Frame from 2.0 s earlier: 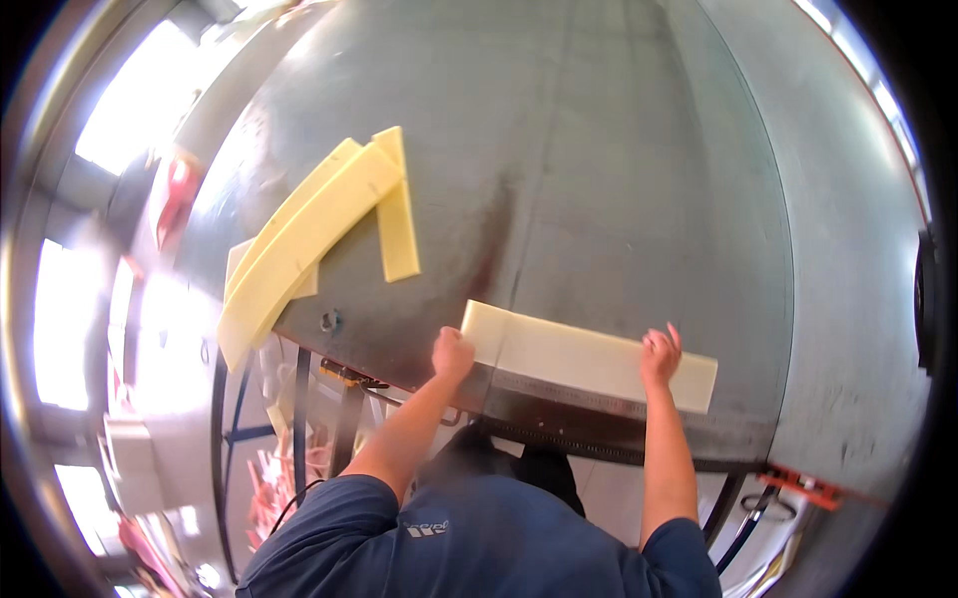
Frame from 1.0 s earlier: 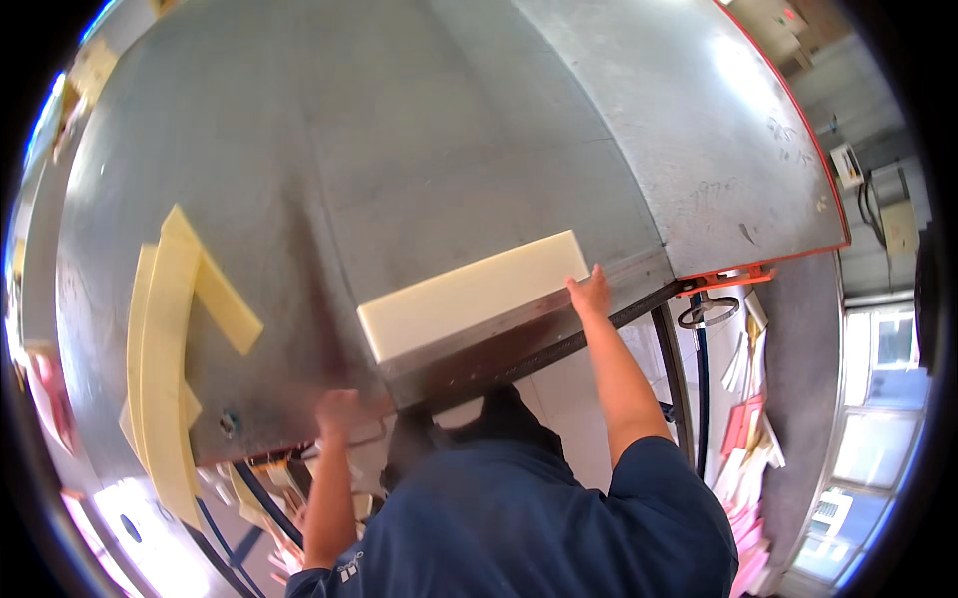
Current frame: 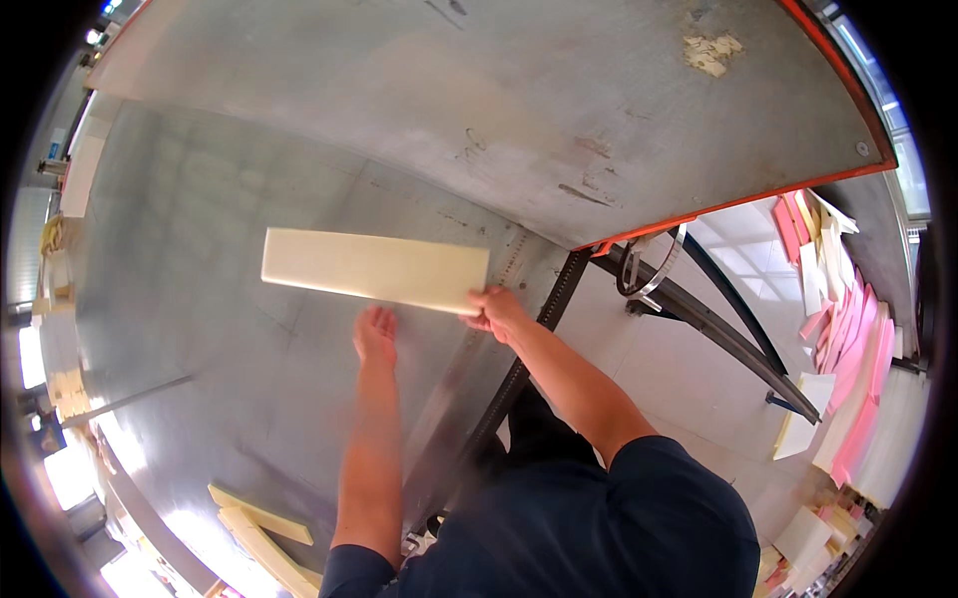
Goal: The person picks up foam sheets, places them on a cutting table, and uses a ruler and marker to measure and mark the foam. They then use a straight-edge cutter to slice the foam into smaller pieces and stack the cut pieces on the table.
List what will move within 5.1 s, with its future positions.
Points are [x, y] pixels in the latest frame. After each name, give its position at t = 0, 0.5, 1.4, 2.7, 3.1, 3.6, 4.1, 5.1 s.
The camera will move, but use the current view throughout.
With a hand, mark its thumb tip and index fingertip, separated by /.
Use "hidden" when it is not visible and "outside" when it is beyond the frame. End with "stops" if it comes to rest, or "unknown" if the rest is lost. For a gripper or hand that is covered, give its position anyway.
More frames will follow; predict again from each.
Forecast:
cream rectangular foam slab: [376, 271] [386, 220] [403, 210] [389, 187] stops
long narrow yellow foam sheet: [266, 556] [266, 556] [266, 556] [266, 556] [298, 569] outside outside [325, 426]
wide yellow foam sheet: [275, 568] [275, 568] [275, 568] [275, 568] [273, 572] [253, 578] [218, 535] [266, 408]
left hand: [371, 306]/[372, 304] [382, 240]/[376, 240] [387, 225]/[386, 225] [336, 586]/[342, 583] outside outside unknown
right hand: [468, 291]/[468, 297] [482, 279]/[486, 290] [495, 265]/[498, 276] [368, 462]/[374, 460] [341, 519]/[345, 515] [354, 546]/[355, 538] outside/[303, 597] [344, 435]/[349, 412]

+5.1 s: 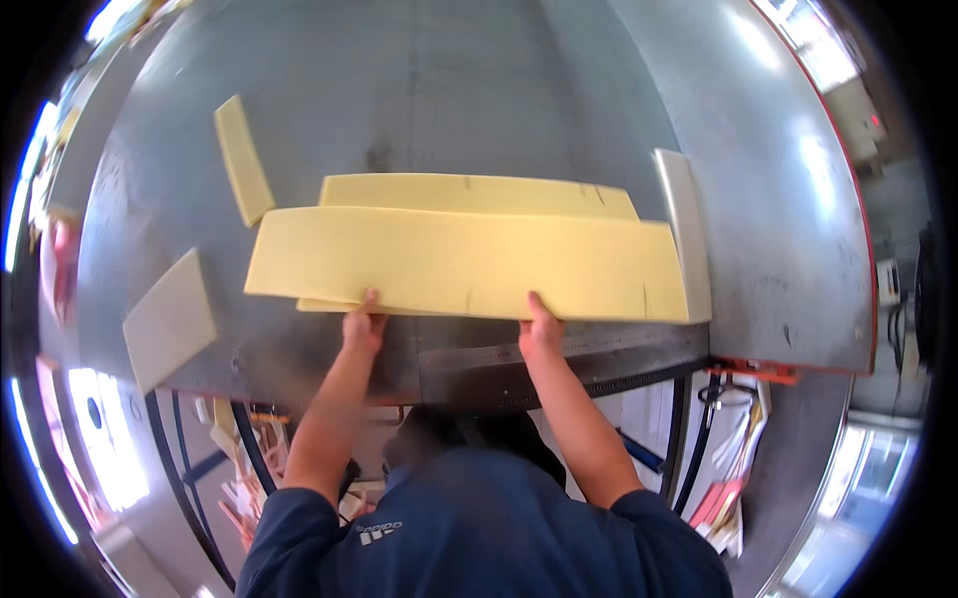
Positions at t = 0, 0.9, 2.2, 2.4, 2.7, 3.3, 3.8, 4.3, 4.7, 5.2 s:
long narrow yellow foam sheet: [464, 265] [511, 306] [476, 157] stops
wide yellow foam sheet: [472, 196] [551, 235] [535, 286] [547, 277] [554, 273] [560, 272] [556, 273] [543, 270] [548, 263] [548, 263]
left hand: [371, 293]/[372, 292] [430, 346]/[434, 345] [359, 287]/[347, 289] [382, 310]/[379, 307] [387, 291]/[382, 285] [393, 288]/[388, 277] [393, 295]/[392, 285] [392, 300]/[385, 294] [362, 265]/[355, 270] [319, 183]/[318, 194]
right hand: [534, 294]/[548, 287] [581, 330]/[578, 338] [631, 340]/[624, 352] [609, 333]/[600, 342] [609, 334]/[605, 335] [612, 329]/[605, 335] [609, 330]/[604, 334] [619, 326]/[613, 333] [618, 294]/[614, 307] [563, 191]/[560, 200]

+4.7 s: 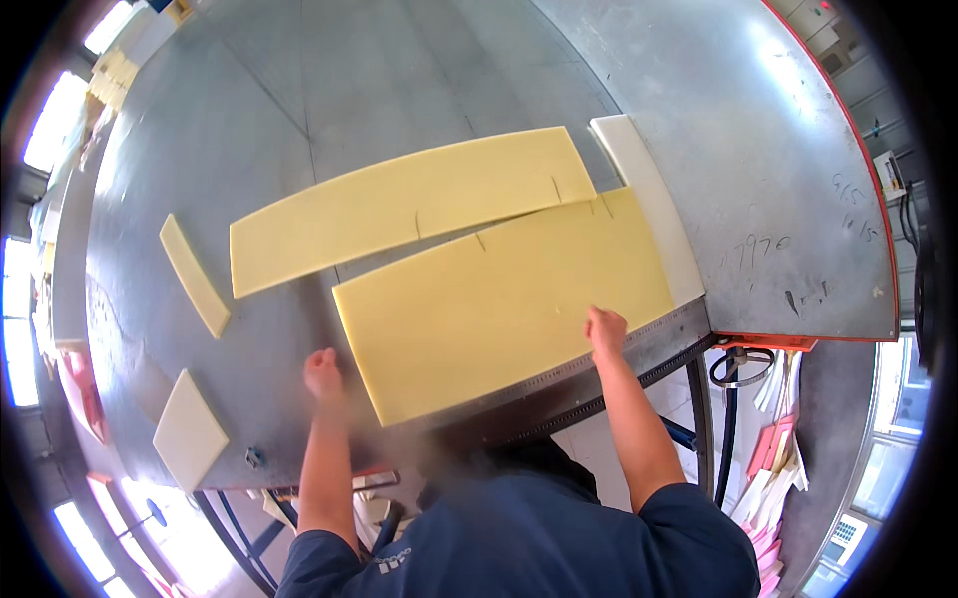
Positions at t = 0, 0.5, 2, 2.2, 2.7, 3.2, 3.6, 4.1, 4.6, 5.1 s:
long narrow yellow foam sheet: [407, 197] [412, 202] [447, 194] [443, 195] [441, 201] [439, 205] [460, 186] [446, 194] [464, 187] [423, 182]
wide yellow foam sheet: [509, 302] [509, 302] [509, 302] [509, 302] [509, 302] [509, 302] [509, 302] [514, 299] [527, 313] [501, 297]
sliding metal cutting table: [337, 135] [337, 135] [337, 135] [337, 135] [337, 135] [337, 135] [337, 135] [337, 135] [351, 112] [316, 123]
left hand: [329, 348]/[325, 354] [269, 275]/[272, 286] [295, 289]/[297, 295] [298, 291]/[299, 296] [309, 292]/[311, 299] [313, 292]/[305, 303] [354, 289]/[339, 267] [356, 281]/[350, 264] [357, 274]/[352, 255] [320, 285]/[307, 266]
right hand: [592, 307]/[590, 322] [506, 212]/[505, 222] [550, 211]/[555, 217] [548, 210]/[550, 216] [530, 213]/[547, 185] [542, 218]/[555, 192] [547, 235]/[568, 209] [485, 322]/[498, 287] [503, 398]/[519, 369] [469, 393]/[483, 365]

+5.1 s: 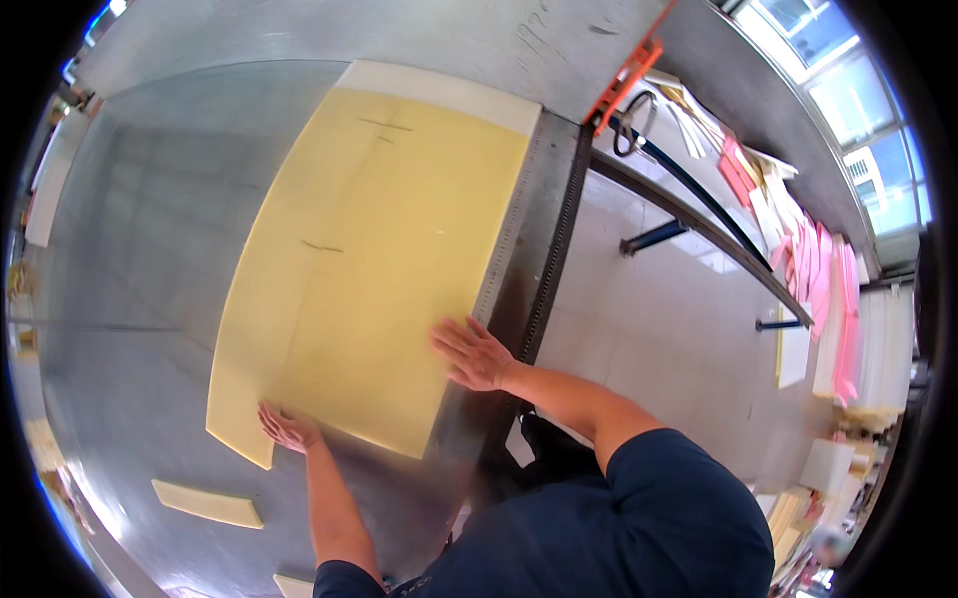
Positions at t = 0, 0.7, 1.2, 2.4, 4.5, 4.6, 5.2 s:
long narrow yellow foam sheet: [272, 262] [288, 272] [297, 273] [303, 265] stops
wide yellow foam sheet: [401, 281] [411, 298] [420, 314] [456, 331] [388, 319] stops
square yellow foam offcut: hidden hidden [261, 425] [261, 425] [261, 425] [261, 425] [267, 444]
thin yellow foam strip: hidden hidden hidden [403, 461] [375, 439] [310, 458] [286, 459]
sliding metal cutting table: [180, 299] [187, 317] [191, 313] [223, 355] stops
left hand: [285, 404]/[265, 401] [299, 406]/[277, 402] [298, 413]/[279, 405] [497, 502]/[486, 504] [388, 438]/[390, 438] [340, 463]/[343, 465] [307, 463]/[309, 465]
right hand: [452, 371]/[439, 341] [474, 375]/[459, 344] [479, 380]/[467, 350] [478, 386]/[474, 361] [483, 368]/[467, 335] [486, 367]/[469, 333] [477, 366]/[456, 336]

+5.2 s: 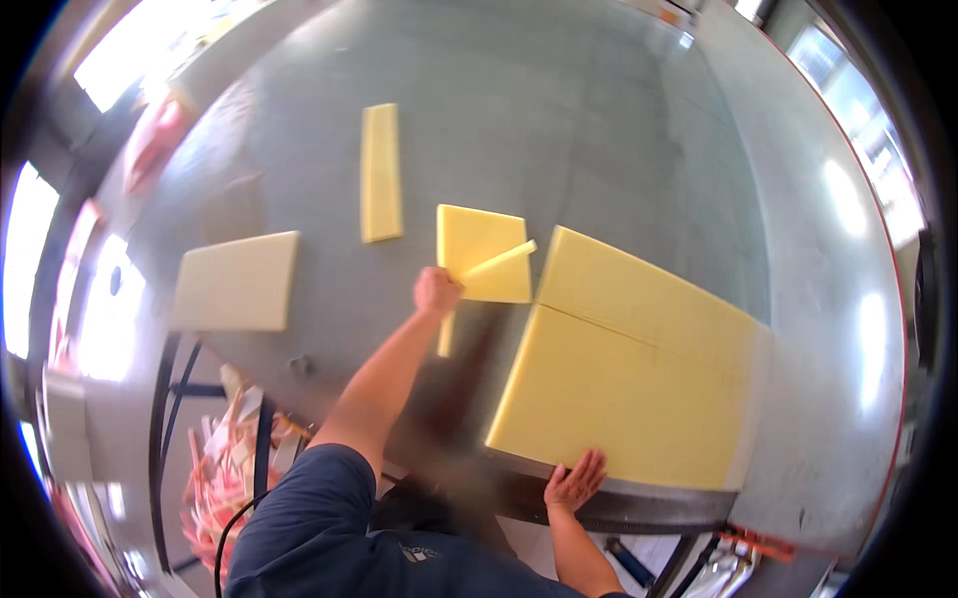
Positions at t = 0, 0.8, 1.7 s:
square yellow foam offcut: [484, 253] [155, 467] hidden
thin yellow foam strip: [467, 275] [175, 472] hidden
left hand: [452, 286]/[448, 286] [182, 496]/[182, 496] [307, 557]/[300, 557]
right hand: [562, 466]/[591, 450] [466, 432]/[475, 405] [278, 372]/[270, 344]

